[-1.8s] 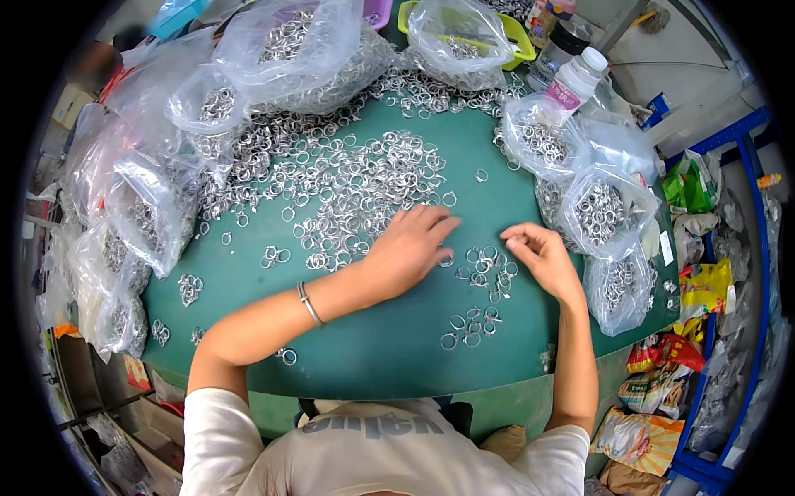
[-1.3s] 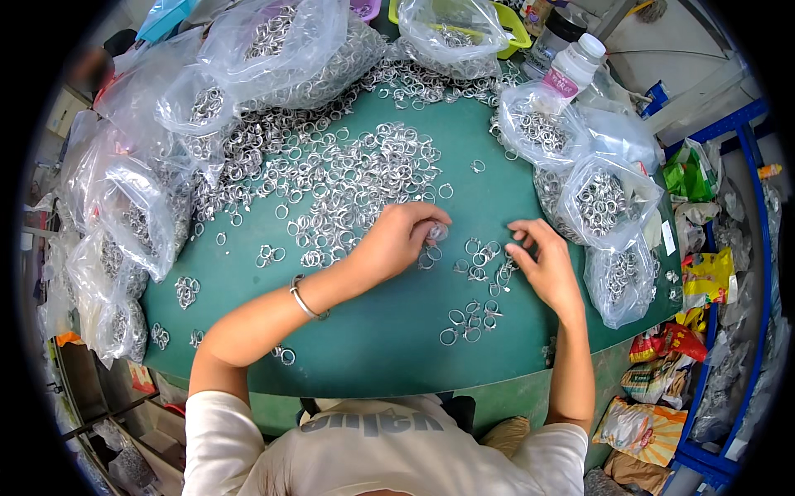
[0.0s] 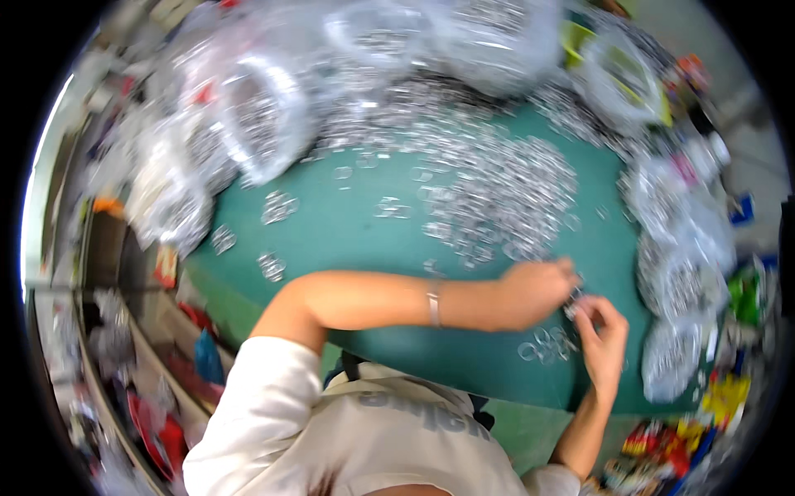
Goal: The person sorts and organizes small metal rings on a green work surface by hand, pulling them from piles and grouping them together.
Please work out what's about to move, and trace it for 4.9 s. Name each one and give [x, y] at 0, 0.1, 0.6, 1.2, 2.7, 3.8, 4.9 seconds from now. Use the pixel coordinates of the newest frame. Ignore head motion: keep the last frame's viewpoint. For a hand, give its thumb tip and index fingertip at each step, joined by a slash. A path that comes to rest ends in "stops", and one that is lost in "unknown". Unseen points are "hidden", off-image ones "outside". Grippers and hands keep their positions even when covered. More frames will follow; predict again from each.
left hand: [550, 299]/[561, 289] [562, 322]/[559, 317] [291, 271]/[287, 266] [333, 283]/[336, 277] [512, 240]/[540, 203] [516, 218]/[526, 212] [558, 280]/[564, 277]
right hand: [573, 313]/[574, 309] [575, 324]/[576, 319] [520, 329]/[517, 311] [584, 332]/[590, 325] [534, 258]/[567, 193] [595, 252]/[598, 232] [578, 296]/[585, 287]

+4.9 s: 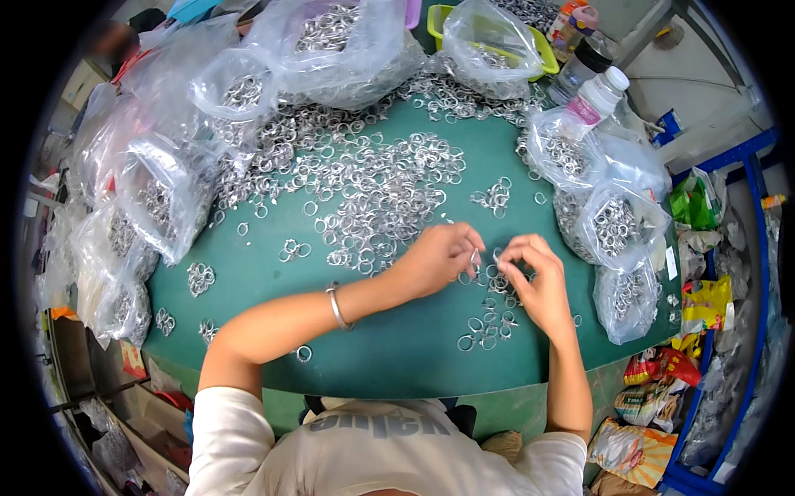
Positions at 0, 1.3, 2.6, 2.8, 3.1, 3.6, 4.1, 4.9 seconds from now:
small silver ring: hidden hidden [495, 215] [525, 220] [571, 292] [570, 326] [640, 307] hidden
left hand: [473, 263]/[480, 258] [212, 326]/[200, 309] [474, 231]/[479, 220] [467, 252]/[474, 241] [476, 259]/[489, 241] [474, 254]/[491, 230] [452, 261]/[467, 241] [436, 281]/[449, 257]
right hand: [499, 271]/[503, 261] [500, 312]/[496, 305] [494, 217]/[498, 206] [521, 223]/[523, 213] [570, 292]/[572, 281] [573, 326]/[575, 321] [637, 307]/[640, 303] [523, 261]/[526, 231]

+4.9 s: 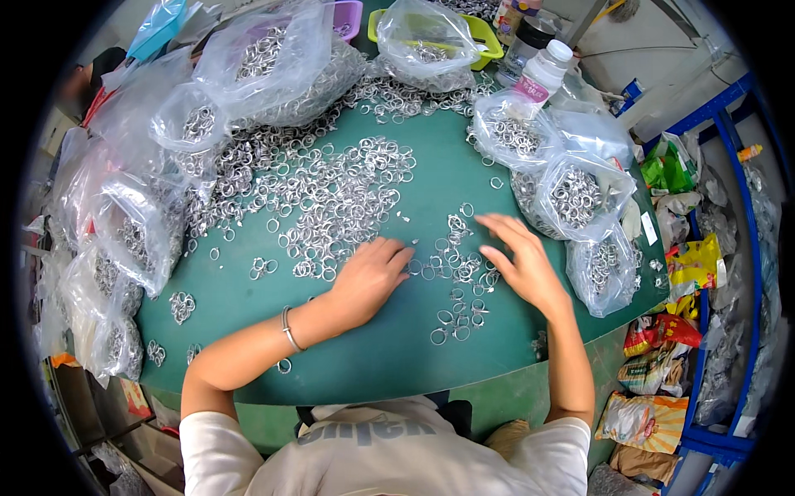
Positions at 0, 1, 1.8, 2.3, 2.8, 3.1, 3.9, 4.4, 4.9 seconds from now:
silver ring: hidden [461, 249] [468, 270] [493, 284] hidden hidden hidden hidden hidden
left hand: [403, 279]/[412, 253] [454, 261]/[459, 239] [463, 284]/[472, 253] [450, 290]/[458, 272] [449, 281]/[460, 258] [442, 280]/[457, 258] [402, 237]/[410, 230] [414, 309]/[433, 300] [195, 359]/[187, 347]
right hand: [486, 246]/[484, 216] [464, 261]/[469, 243] [468, 278]/[469, 259] [488, 293]/[494, 271] [555, 231]/[559, 218] [482, 274]/[479, 246] [501, 199]/[502, 192] [431, 325]/[430, 319] [435, 327]/[430, 324]

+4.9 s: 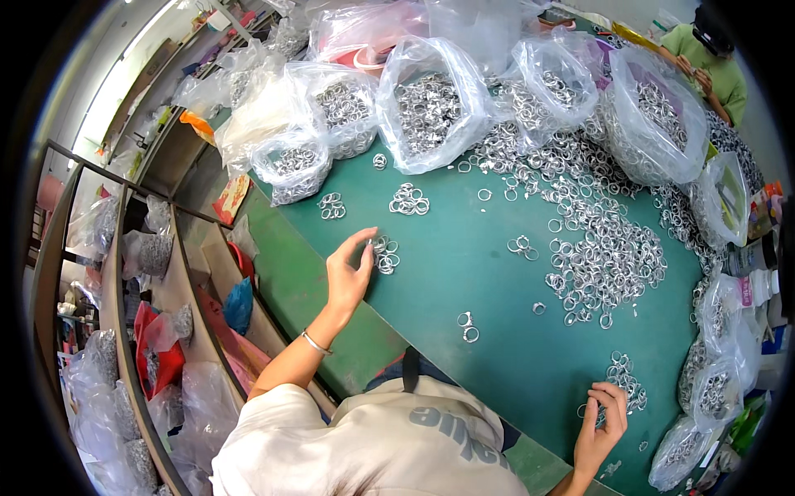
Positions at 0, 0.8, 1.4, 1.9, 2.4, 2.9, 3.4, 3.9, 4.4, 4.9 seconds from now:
silver ring: hidden hidden hidden hidden hidden hidden [573, 328] [563, 336] [533, 339] [523, 346]
left hand: [370, 247]/[374, 231] [356, 226]/[351, 207] [462, 269]/[478, 253] [568, 294]/[583, 288] [580, 316]/[605, 304] [593, 322]/[613, 309] [569, 330]/[578, 334] [561, 342]/[571, 342] [535, 336]/[545, 338] [525, 339]/[533, 344]
right hand: [589, 402]/[590, 397] [584, 403]/[584, 398] [628, 385]/[643, 367] [608, 333]/[614, 326] [611, 331]/[621, 320] [621, 332]/[618, 325] [613, 323]/[623, 311] [615, 369]/[622, 358] [604, 341]/[610, 338] [567, 310]/[579, 295]

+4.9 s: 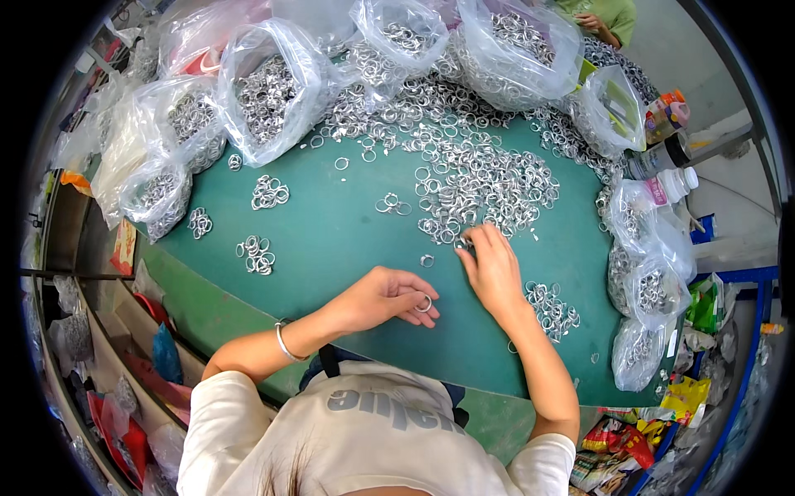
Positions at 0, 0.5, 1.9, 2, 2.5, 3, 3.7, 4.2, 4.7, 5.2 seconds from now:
silver ring: [424, 304] [422, 298] [393, 269] [399, 270] [422, 274] [410, 258] [212, 247] [247, 244] [260, 182] hidden
silver ring: [465, 243] [491, 259] hidden hidden hidden hidden hidden hidden hidden hidden
left hand: [423, 297]/[435, 299] [423, 293]/[436, 294] [408, 278]/[413, 259] [419, 275]/[424, 253] [440, 282]/[444, 285] [407, 258]/[424, 244] [203, 239]/[205, 230] [243, 241]/[244, 233] [259, 179]/[259, 174] [330, 237]/[338, 203]
right hand: [459, 254]/[467, 235] [495, 259]/[489, 250] [525, 286]/[526, 277] [533, 291]/[535, 278] [447, 288]/[448, 273] [650, 295]/[660, 290] [545, 300]/[546, 283] [542, 314]/[539, 290] [539, 319]/[538, 294] [491, 259]/[501, 210]

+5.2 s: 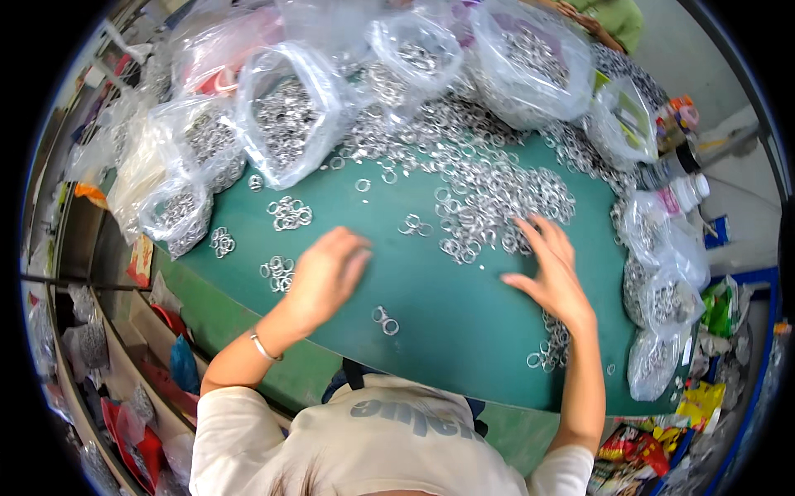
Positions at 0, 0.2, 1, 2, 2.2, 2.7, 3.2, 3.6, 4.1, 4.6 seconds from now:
silver ring: hidden hidden hidden hidden hidden hidden [393, 290] [239, 235] hidden hidden
left hand: [354, 258]/[361, 225] [438, 267]/[469, 220] [442, 218]/[466, 206] [473, 224]/[492, 206] [442, 196]/[463, 183] [489, 259]/[507, 241] [386, 288]/[400, 283] [235, 233]/[236, 228] [243, 198]/[240, 185] [465, 238]/[486, 212]
right hand: [510, 276]/[519, 228] [531, 249]/[536, 209] [607, 378]/[618, 370] [534, 267]/[538, 245] [558, 270]/[565, 257] [549, 248]/[556, 233] [500, 315]/[500, 292] [493, 323]/[487, 305] [518, 311]/[519, 291] [507, 250]/[509, 236]

